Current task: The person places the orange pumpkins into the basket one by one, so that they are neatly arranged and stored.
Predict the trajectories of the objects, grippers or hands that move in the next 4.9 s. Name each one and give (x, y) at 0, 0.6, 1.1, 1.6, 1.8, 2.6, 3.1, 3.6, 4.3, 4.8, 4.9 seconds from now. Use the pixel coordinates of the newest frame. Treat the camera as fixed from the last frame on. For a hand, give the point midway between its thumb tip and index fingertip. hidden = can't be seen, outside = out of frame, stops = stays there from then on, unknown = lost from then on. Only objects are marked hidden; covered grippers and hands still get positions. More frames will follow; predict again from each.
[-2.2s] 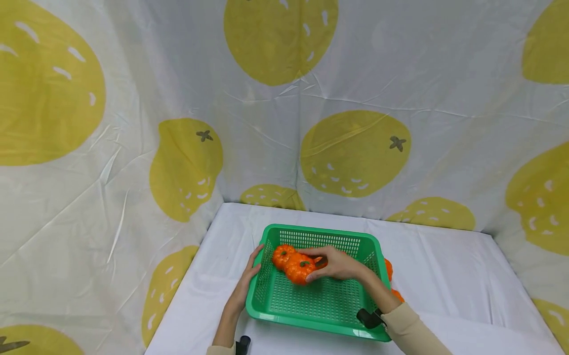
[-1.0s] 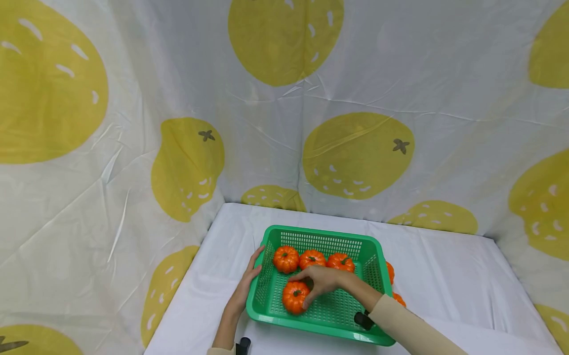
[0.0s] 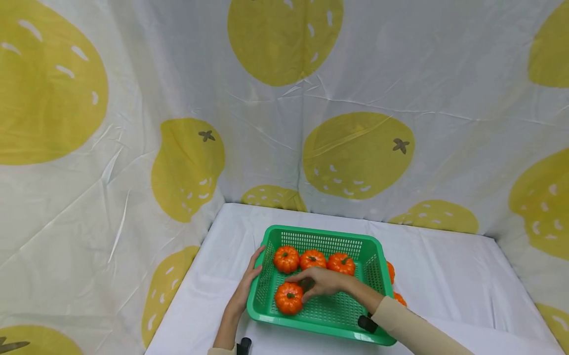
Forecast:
small orange pumpkin: (400, 301) (400, 301) (400, 301) (400, 301) (400, 301) (405, 313) (415, 314) (430, 310) (433, 317) (429, 285) (426, 277)
right hand: (298, 294) (294, 291) (333, 281) (390, 282) (408, 290) (399, 307) (414, 308) (430, 306) (439, 316) (436, 282) (430, 275)

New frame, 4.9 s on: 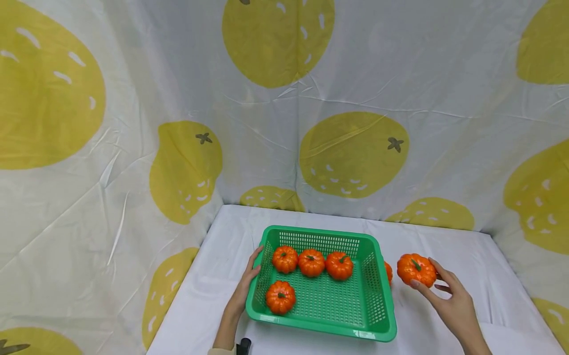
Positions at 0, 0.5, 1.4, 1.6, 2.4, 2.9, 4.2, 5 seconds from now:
small orange pumpkin: (416, 271) (353, 275) (320, 297) (320, 299) (312, 297) stops
small orange pumpkin: (389, 272) (389, 272) (389, 272) (389, 272) (389, 272) (389, 272) (390, 270) (398, 280)
right hand: (427, 271) (363, 272) (326, 295) (326, 299) (321, 296) (327, 289) (392, 275) (405, 283)

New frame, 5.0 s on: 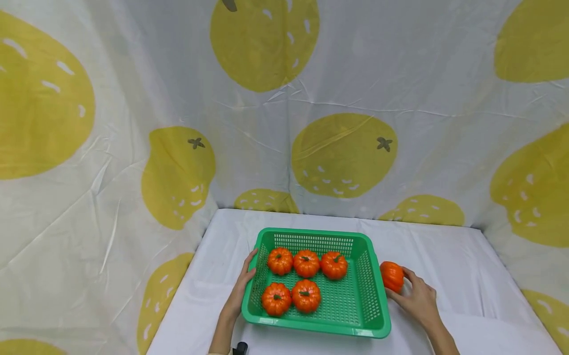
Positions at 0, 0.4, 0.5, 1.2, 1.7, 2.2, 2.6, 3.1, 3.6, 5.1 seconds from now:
small orange pumpkin: (391, 277) (387, 280) (386, 280) (398, 288) (403, 294) (406, 296) (406, 279) (373, 270) (336, 281) hidden
right hand: (399, 280) (392, 282) (392, 282) (406, 287) (411, 293) (417, 294) (416, 276) (384, 268) (344, 278) unknown

